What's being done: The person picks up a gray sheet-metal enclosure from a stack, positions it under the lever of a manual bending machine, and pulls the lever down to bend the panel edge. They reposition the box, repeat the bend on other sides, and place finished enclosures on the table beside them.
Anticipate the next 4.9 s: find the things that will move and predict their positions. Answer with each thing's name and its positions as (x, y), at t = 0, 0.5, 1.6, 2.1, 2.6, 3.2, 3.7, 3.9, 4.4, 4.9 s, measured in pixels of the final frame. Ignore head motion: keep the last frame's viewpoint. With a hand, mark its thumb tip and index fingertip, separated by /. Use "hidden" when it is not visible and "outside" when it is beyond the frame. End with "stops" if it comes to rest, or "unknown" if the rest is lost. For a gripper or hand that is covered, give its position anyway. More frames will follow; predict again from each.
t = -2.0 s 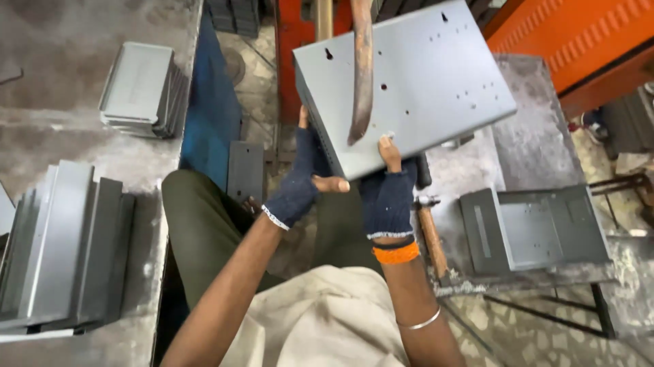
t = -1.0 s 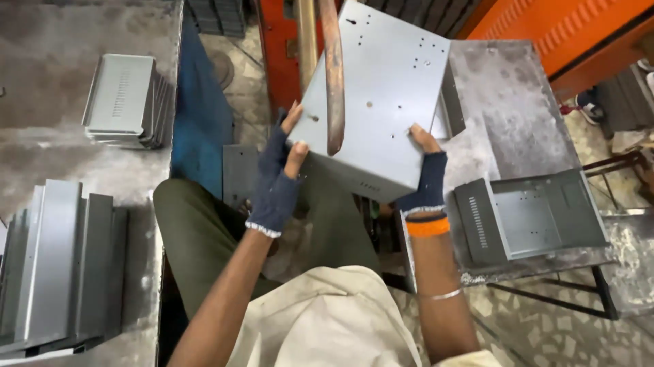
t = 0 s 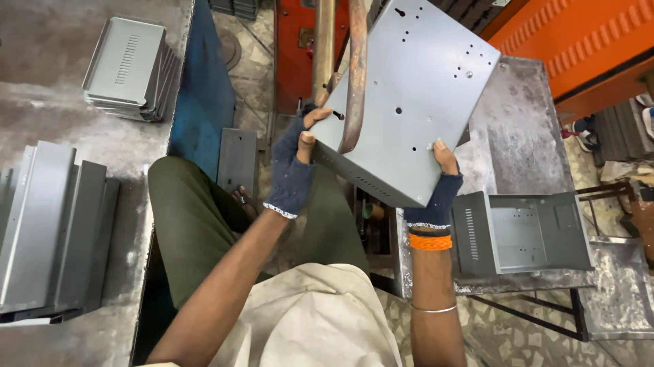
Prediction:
gray sheet-metal enclosure with vented end: (404, 104) (410, 104) (389, 82) (356, 78) (332, 76) (302, 101) (297, 113) (298, 115) (301, 113) (306, 110)
ball-peen hammer with wooden handle: (449, 236) (449, 236) (449, 236) (449, 236) (449, 236) (449, 236) (426, 226) (409, 243) (422, 232) (482, 195)
left hand: (320, 117)/(325, 105) (319, 136)/(333, 122) (337, 155)/(319, 104) (300, 147)/(285, 101) (277, 145)/(261, 103) (221, 89)/(237, 91) (221, 90)/(244, 97) (219, 96)/(235, 100) (229, 102)/(236, 106) (226, 109)/(242, 114)
right hand: (435, 158)/(424, 141) (435, 160)/(429, 148) (432, 120)/(430, 115) (405, 117)/(391, 106) (367, 122)/(360, 118) (397, 125)/(401, 123) (407, 212)/(422, 210) (388, 241)/(400, 214) (388, 215)/(405, 190) (429, 185)/(438, 156)

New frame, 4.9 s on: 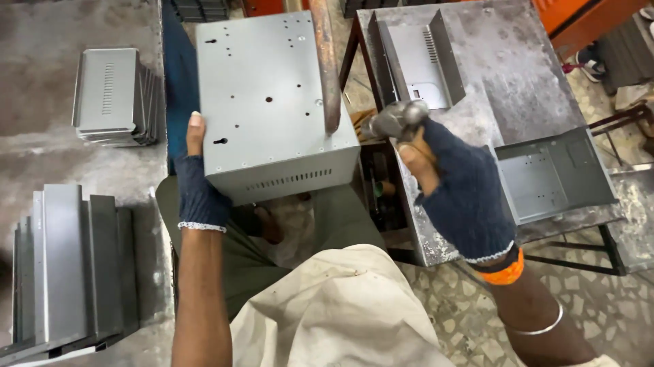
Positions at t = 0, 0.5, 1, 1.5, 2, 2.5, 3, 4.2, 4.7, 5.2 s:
gray sheet-metal enclosure with vented end: (274, 107) (277, 110) (337, 110) (337, 122) (350, 127) (378, 105) (384, 110) (380, 96) (383, 130) (305, 190)
ball-peen hammer with wooden handle: (419, 153) (412, 203) (422, 207) (432, 210) stops
left hand: (192, 122)/(212, 124) (202, 110)/(221, 126) (272, 101)/(280, 120) (299, 128)/(266, 117) (309, 110)/(284, 73) (319, 140)/(294, 87) (316, 148)/(296, 97) (303, 123)/(299, 90) (242, 122)/(290, 105) (286, 157)/(281, 191)
right hand: (401, 157)/(404, 125) (415, 172)/(409, 175) (423, 141)/(408, 136) (379, 145)/(397, 129) (332, 83)/(344, 94) (342, 80)/(358, 105) (343, 90)/(358, 114) (335, 86)/(345, 94) (341, 110)/(355, 127) (406, 153)/(402, 136)

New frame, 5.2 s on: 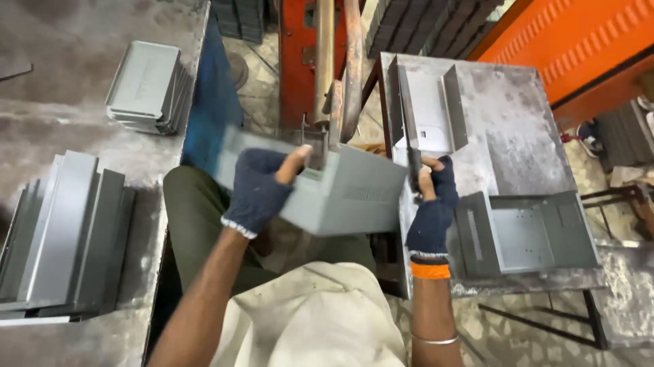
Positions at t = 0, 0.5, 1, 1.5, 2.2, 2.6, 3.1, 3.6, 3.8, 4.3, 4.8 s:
gray sheet-metal enclosure with vented end: (317, 186) (258, 99) (258, 91) (263, 92) (268, 89) (266, 79) (272, 85) (277, 69) (275, 87) (286, 177) (315, 203)
ball-peen hammer with wooden handle: (430, 225) (430, 225) (430, 225) (430, 225) (430, 225) (430, 225) (430, 225) (430, 225) (430, 225) (437, 221) (398, 261)
left hand: (306, 152)/(295, 184) (313, 110)/(300, 116) (312, 117)/(305, 109) (312, 117)/(308, 111) (311, 117)/(305, 111) (315, 123)/(309, 110) (330, 101)/(321, 94) (330, 100)/(319, 100) (330, 105)/(320, 106) (315, 156)/(303, 164) (315, 154)/(308, 174)
right hand: (414, 168)/(412, 153) (338, 163)/(358, 116) (336, 162)/(358, 122) (335, 166)/(360, 122) (338, 162)/(362, 120) (350, 167)/(352, 156) (393, 115)/(357, 100) (402, 126)/(355, 117) (400, 136)/(364, 120) (427, 216)/(441, 207) (407, 231)/(397, 237)

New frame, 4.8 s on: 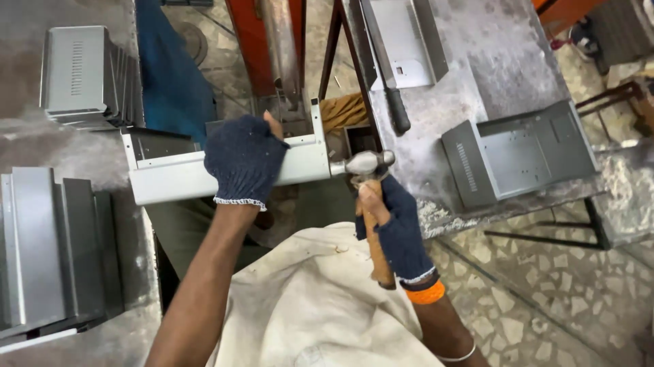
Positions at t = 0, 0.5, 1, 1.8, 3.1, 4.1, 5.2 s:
gray sheet-metal enclosure with vented end: (230, 163) (239, 162) (246, 164) (550, 136) (521, 139) stops
ball-peen hammer with wooden handle: (375, 212) (380, 213) (406, 164) (412, 179) stops
gray folded sheet-metal enclosure body: (37, 245) (37, 245) (37, 245) hidden outside (233, 132) (350, 84)
small gray vented end panel: (75, 69) (75, 69) (75, 69) (75, 69) (75, 69) (73, 40) (225, 137)
left hand: (266, 116)/(266, 140) (265, 115)/(262, 134) (283, 120)/(280, 139) (482, 205)/(481, 193) (17, 232)/outside (100, 80)/(92, 72) (229, 147)/(256, 154)
right hand: (378, 180)/(370, 189) (370, 179)/(365, 200) (401, 162)/(407, 141) (652, 153)/(620, 171) (174, 172)/(173, 158) (243, 171)/(271, 143) (351, 122)/(346, 121)

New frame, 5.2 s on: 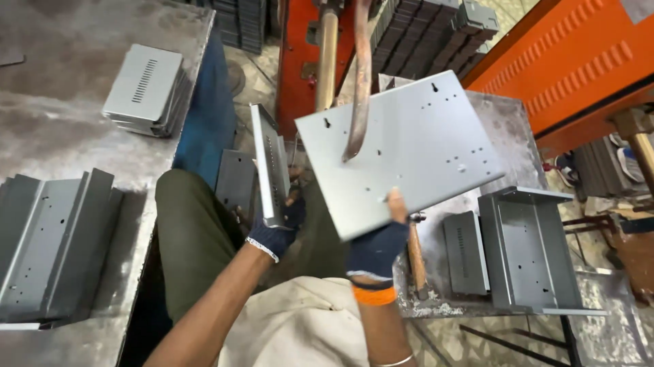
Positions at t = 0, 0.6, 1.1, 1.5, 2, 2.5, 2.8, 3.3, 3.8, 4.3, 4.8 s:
gray folded sheet-metal enclosure body: (399, 151) (391, 166) (398, 142) (409, 110) (407, 102) (413, 107) (400, 112) (402, 113) (400, 109) (400, 104) (402, 100)
small gray vented end panel: (270, 165) (304, 181) (313, 162) (328, 123) (332, 108) (335, 117) (343, 166) (378, 182) (385, 177) (386, 175) (394, 171)
left hand: (268, 174)/(291, 186) (296, 173)/(307, 184) (336, 210)/(305, 156) (361, 195)/(318, 119) (352, 171)/(316, 102) (355, 178)/(320, 111) (315, 130)/(301, 96) (331, 140)/(346, 129) (340, 142)/(351, 131) (342, 144)/(353, 133) (362, 157)/(362, 128)
right hand: (399, 185)/(390, 181) (369, 214)/(371, 200) (381, 202)/(373, 184) (393, 154)/(395, 143) (390, 138)/(392, 131) (398, 144)/(391, 136) (411, 150)/(411, 145) (435, 140)/(425, 136) (439, 137)/(429, 133) (439, 133)/(430, 129) (445, 121)/(436, 118)

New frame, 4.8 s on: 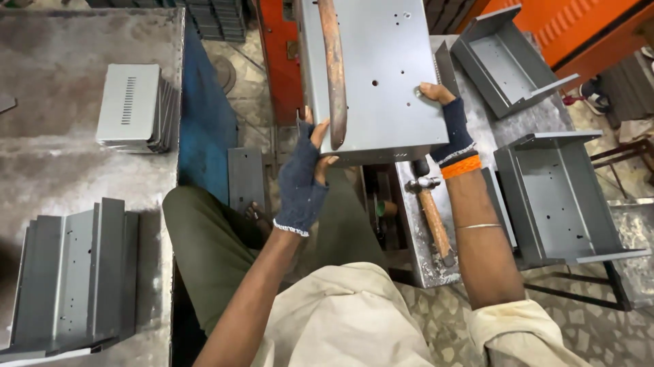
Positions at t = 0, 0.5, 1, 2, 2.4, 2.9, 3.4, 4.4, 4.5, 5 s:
gray folded sheet-metal enclosure body: (374, 80) (357, 82) (336, 81) (355, 136) (364, 148) (398, 126) (397, 126) (397, 124) (395, 124) (392, 147)
small gray vented end panel: (378, 157) (356, 163) (325, 164) (308, 172) (312, 156) (318, 149) (317, 149) (314, 148) (313, 149) (303, 169)
left hand: (338, 151)/(330, 120) (303, 153)/(293, 121) (266, 143)/(260, 125) (321, 146)/(279, 132) (328, 128)/(306, 98) (333, 156)/(317, 104) (329, 156)/(314, 109) (327, 143)/(315, 99) (319, 139)/(314, 95) (237, 135)/(291, 114)
right hand: (428, 92)/(419, 90) (414, 103)/(402, 99) (388, 110)/(375, 106) (395, 148)/(415, 130) (356, 107)/(366, 115) (368, 98)/(385, 118) (367, 100)/(384, 123) (364, 97)/(376, 102) (369, 104)/(377, 104) (359, 123)/(377, 149)

